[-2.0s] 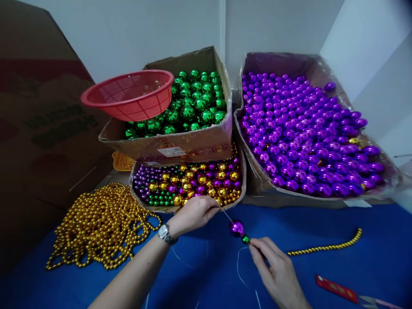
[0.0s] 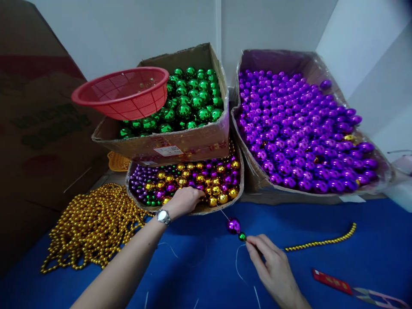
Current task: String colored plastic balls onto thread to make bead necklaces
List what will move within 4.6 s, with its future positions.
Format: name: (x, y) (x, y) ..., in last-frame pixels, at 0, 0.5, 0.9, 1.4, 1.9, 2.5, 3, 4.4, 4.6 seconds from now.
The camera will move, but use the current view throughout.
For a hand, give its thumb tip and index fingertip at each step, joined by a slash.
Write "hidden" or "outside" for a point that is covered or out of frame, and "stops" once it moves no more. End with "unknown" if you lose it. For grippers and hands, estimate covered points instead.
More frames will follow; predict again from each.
long needle with thread: (232, 224) (233, 224) (233, 223) (233, 223) (229, 225) (223, 243) (221, 233) (237, 221) (234, 222)
medium purple bead: (234, 227) (234, 225) (234, 225) (234, 225) (229, 225) (220, 240) (225, 238) hidden hidden
small green bead: (242, 237) (242, 236) (243, 235) (242, 235) (237, 236) (229, 250) (234, 247) (247, 236) (244, 237)
left hand: (198, 199)/(203, 198) (204, 200)/(207, 199) (201, 196)/(206, 195) (204, 196)/(205, 198) (218, 218)/(221, 214) (216, 233)/(217, 235) (206, 228)/(210, 219) (219, 192)/(221, 183) (214, 197)/(215, 186)
right hand: (250, 245)/(244, 244) (250, 245)/(243, 243) (251, 244)/(244, 241) (250, 243)/(244, 243) (247, 246)/(239, 244) (239, 256)/(232, 255) (243, 256)/(235, 253) (254, 247)/(247, 243) (252, 248)/(245, 244)

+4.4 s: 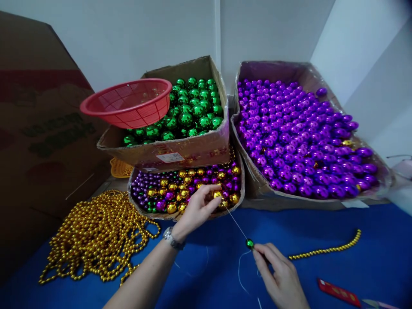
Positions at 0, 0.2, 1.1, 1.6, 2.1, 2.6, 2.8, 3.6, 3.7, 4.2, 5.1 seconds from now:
long needle with thread: (239, 227) (236, 229) (235, 236) (232, 239) (229, 242) (229, 243) (229, 243) (227, 244) (227, 244) (230, 239) (224, 240)
small green bead: (250, 244) (247, 245) (244, 247) (241, 249) (238, 251) (238, 252) (238, 253) (236, 253) (236, 253) (240, 251) (233, 251)
medium gold bead: (218, 197) (212, 202) (219, 220) (214, 224) (210, 226) (210, 228) (209, 228) (208, 228) (208, 228) (223, 232) (215, 231)
left hand: (221, 198)/(223, 188) (216, 203)/(217, 192) (221, 224)/(220, 208) (218, 228)/(214, 212) (215, 231)/(211, 217) (215, 234)/(211, 219) (213, 233)/(210, 219) (212, 233)/(208, 218) (211, 233)/(208, 219) (180, 208)/(182, 199) (189, 207)/(195, 203)
right hand: (257, 255)/(250, 251) (255, 255)/(247, 251) (252, 256)/(244, 251) (250, 258)/(241, 252) (248, 263)/(240, 256) (247, 263)/(239, 257) (247, 263)/(239, 257) (246, 264)/(238, 257) (246, 264)/(238, 257) (249, 264)/(242, 257) (242, 262)/(235, 258)

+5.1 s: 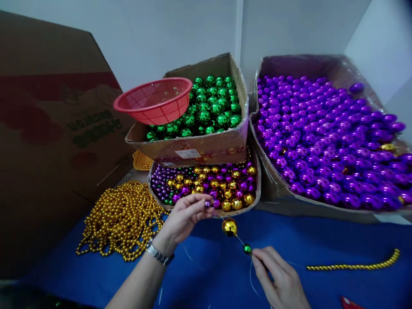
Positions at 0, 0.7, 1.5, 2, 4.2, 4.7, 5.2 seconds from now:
long needle with thread: (238, 237) (239, 239) (242, 241) (248, 245) hidden (244, 226) (241, 232)
small green bead: (247, 249) (248, 250) (248, 249) (255, 254) hidden hidden hidden
medium gold bead: (229, 227) (230, 229) (238, 238) (246, 243) hidden hidden hidden
small purple bead: (207, 204) (212, 210) (231, 229) (237, 235) hidden hidden hidden
large green ball: hidden hidden hidden hidden hidden (210, 189) (219, 208)
left hand: (206, 201)/(210, 198) (211, 205)/(217, 205) (230, 224)/(231, 223) (237, 229)/(238, 232) (236, 122)/(241, 112) (209, 188)/(211, 177) (227, 219)/(220, 193)
right hand: (257, 261)/(249, 257) (258, 264)/(249, 258) (258, 257)/(253, 251) (262, 259)/(258, 250) unknown

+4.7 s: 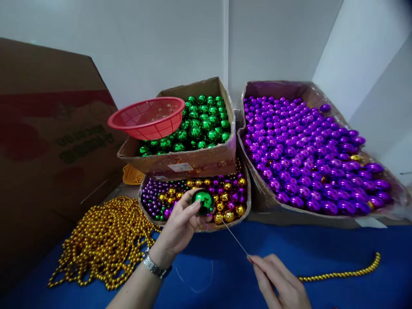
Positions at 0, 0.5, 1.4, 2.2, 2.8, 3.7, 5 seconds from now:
long needle with thread: (236, 239) (234, 246) (238, 253) (234, 237) (241, 239) (238, 241) (237, 241)
large green ball: (202, 203) (211, 221) (221, 236) (244, 252) (249, 251) (245, 251) (242, 250)
left hand: (202, 202)/(203, 191) (219, 232)/(212, 207) (231, 253)/(222, 221) (225, 212)/(228, 209) (223, 205)/(225, 196) (210, 212)/(212, 212) (217, 213)/(221, 213)
right hand: (258, 275)/(248, 263) (255, 276)/(243, 262) (256, 276)/(245, 265) (261, 277)/(250, 269) (265, 276)/(256, 269) (262, 276)/(253, 268) (261, 276)/(250, 267)

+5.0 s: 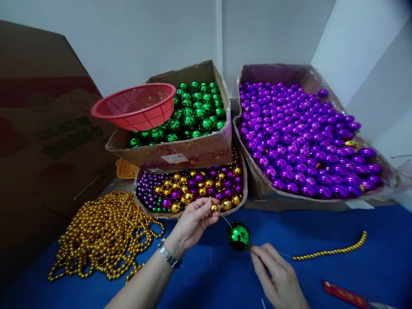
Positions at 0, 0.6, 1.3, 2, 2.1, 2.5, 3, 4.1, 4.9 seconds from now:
long needle with thread: (232, 227) (231, 232) (236, 237) (233, 240) (236, 240) (236, 236) (244, 228) (233, 232) (236, 238)
large green ball: (238, 236) (235, 238) (239, 241) (247, 251) (247, 251) (248, 258) (250, 268) stops
small gold bead: (214, 208) (213, 210) (230, 229) hidden hidden hidden hidden hidden hidden
medium purple bead: hidden hidden hidden hidden hidden hidden hidden (214, 204) (235, 237)
left hand: (213, 203)/(217, 202) (213, 205)/(213, 205) (231, 225)/(231, 222) (231, 232)/(231, 239) (231, 233)/(232, 239) (217, 208)/(228, 219) (221, 200)/(224, 194) (211, 199)/(215, 195) (230, 238)/(232, 224)
right hand: (256, 259)/(246, 251) (252, 260)/(243, 253) (249, 257)/(247, 264) (265, 251)/(257, 235) (257, 252)/(249, 235) (251, 256)/(242, 254) (253, 256)/(243, 246) (253, 261)/(242, 251) (253, 260)/(243, 252)

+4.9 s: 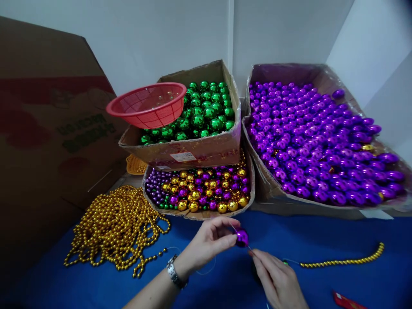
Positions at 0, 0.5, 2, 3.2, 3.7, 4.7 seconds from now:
long needle with thread: (242, 239) (239, 234) (228, 240) (239, 231) (239, 232) (239, 228)
medium purple bead: (241, 238) (247, 244) (237, 249) (249, 246) (248, 245) (246, 241)
small green bead: hidden hidden (209, 213) (241, 235) (241, 235) (239, 230)
left hand: (237, 238)/(239, 224) (171, 201)/(169, 205) (208, 208)/(212, 208) (219, 194)/(221, 194) (223, 189)/(226, 186) (225, 193)/(224, 188)
right hand: (259, 262)/(248, 253) (259, 264)/(249, 257) (252, 266)/(243, 268) (260, 265)/(251, 259) (259, 263)/(250, 260) (257, 260)/(249, 255)

